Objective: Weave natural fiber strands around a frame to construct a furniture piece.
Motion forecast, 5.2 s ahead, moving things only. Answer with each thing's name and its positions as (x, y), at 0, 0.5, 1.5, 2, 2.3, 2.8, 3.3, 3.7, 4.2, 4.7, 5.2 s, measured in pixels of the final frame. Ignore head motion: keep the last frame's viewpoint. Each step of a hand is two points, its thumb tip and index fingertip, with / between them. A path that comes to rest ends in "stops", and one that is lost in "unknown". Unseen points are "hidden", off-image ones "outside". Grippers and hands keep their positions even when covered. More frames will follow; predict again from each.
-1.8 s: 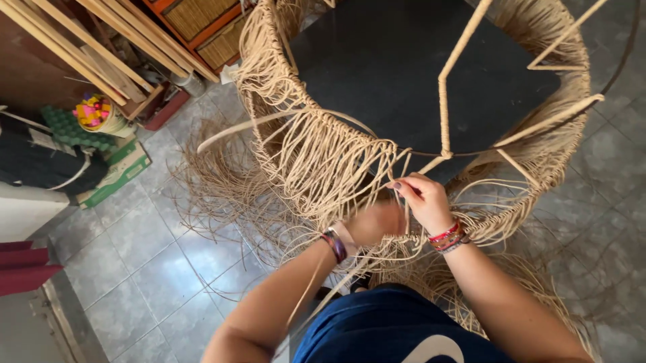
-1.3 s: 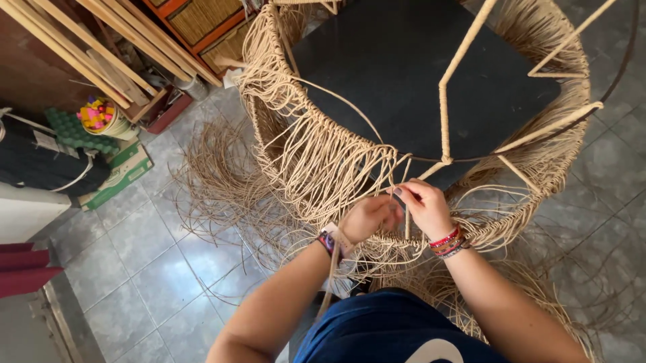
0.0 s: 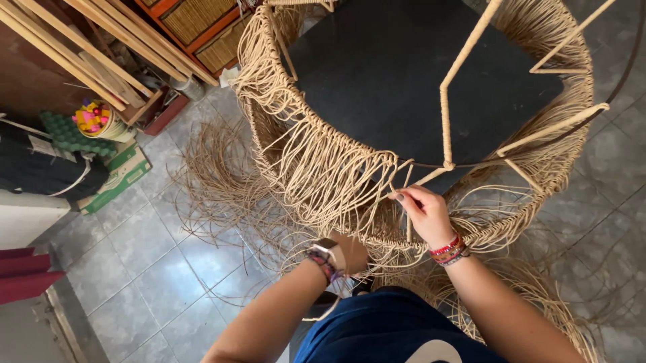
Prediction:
tan fiber strand: (390, 194) (389, 188) (404, 156) (397, 146) (399, 185) (366, 190) (377, 204) hidden hidden hidden hidden
left hand: (386, 246)/(383, 234) (407, 176)/(401, 177) (410, 136)/(397, 140) (395, 114)/(387, 124) (380, 201)/(396, 199) (336, 238)/(336, 236) (338, 256)/(334, 255) outside outside outside outside
right hand: (397, 194)/(391, 196) (406, 196)/(397, 204) (415, 193)/(401, 189) (412, 212)/(400, 215) (398, 232)/(387, 235) (397, 165)/(396, 160) (425, 278)/(426, 259) outside outside outside outside

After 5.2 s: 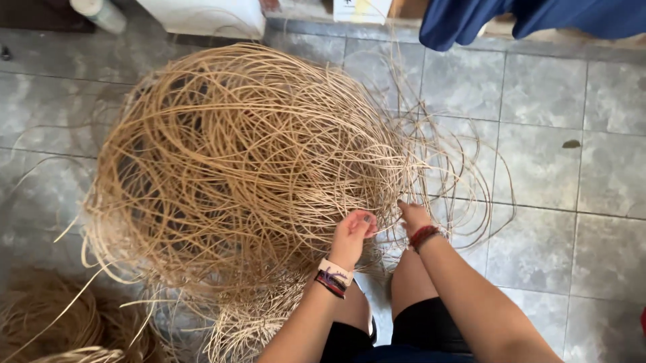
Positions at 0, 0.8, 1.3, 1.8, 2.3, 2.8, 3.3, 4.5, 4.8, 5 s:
long tan fiber strand: (404, 200) (544, 351) outside outside outside outside outside outside outside hidden
left hand: (369, 219)/(374, 218) (507, 239)/(549, 258) outside outside unknown
right hand: (396, 202)/(406, 202) outside outside outside outside outside outside outside outside outside

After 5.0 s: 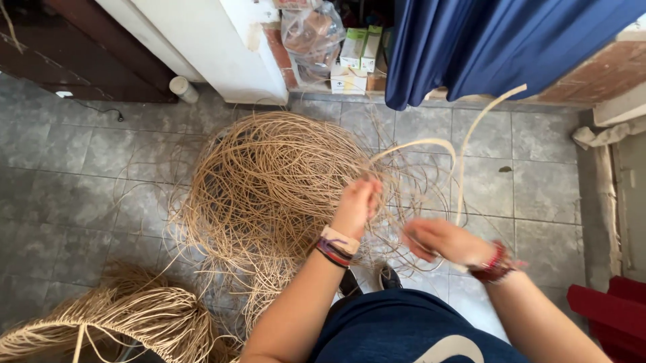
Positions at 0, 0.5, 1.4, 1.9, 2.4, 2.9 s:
long tan fiber strand: (424, 143) (409, 155) (409, 193) (410, 184) (414, 176) (400, 154)
left hand: (373, 184)/(380, 193) (402, 249)/(389, 257) (405, 181)/(404, 196) (403, 180)/(405, 198) (403, 179)/(408, 186) (361, 165)/(371, 172)
right hand: (410, 232)/(413, 249) (392, 181)/(388, 186) (410, 214)/(403, 228) (406, 211)/(402, 223) (417, 208)/(409, 218) (430, 239)/(430, 250)

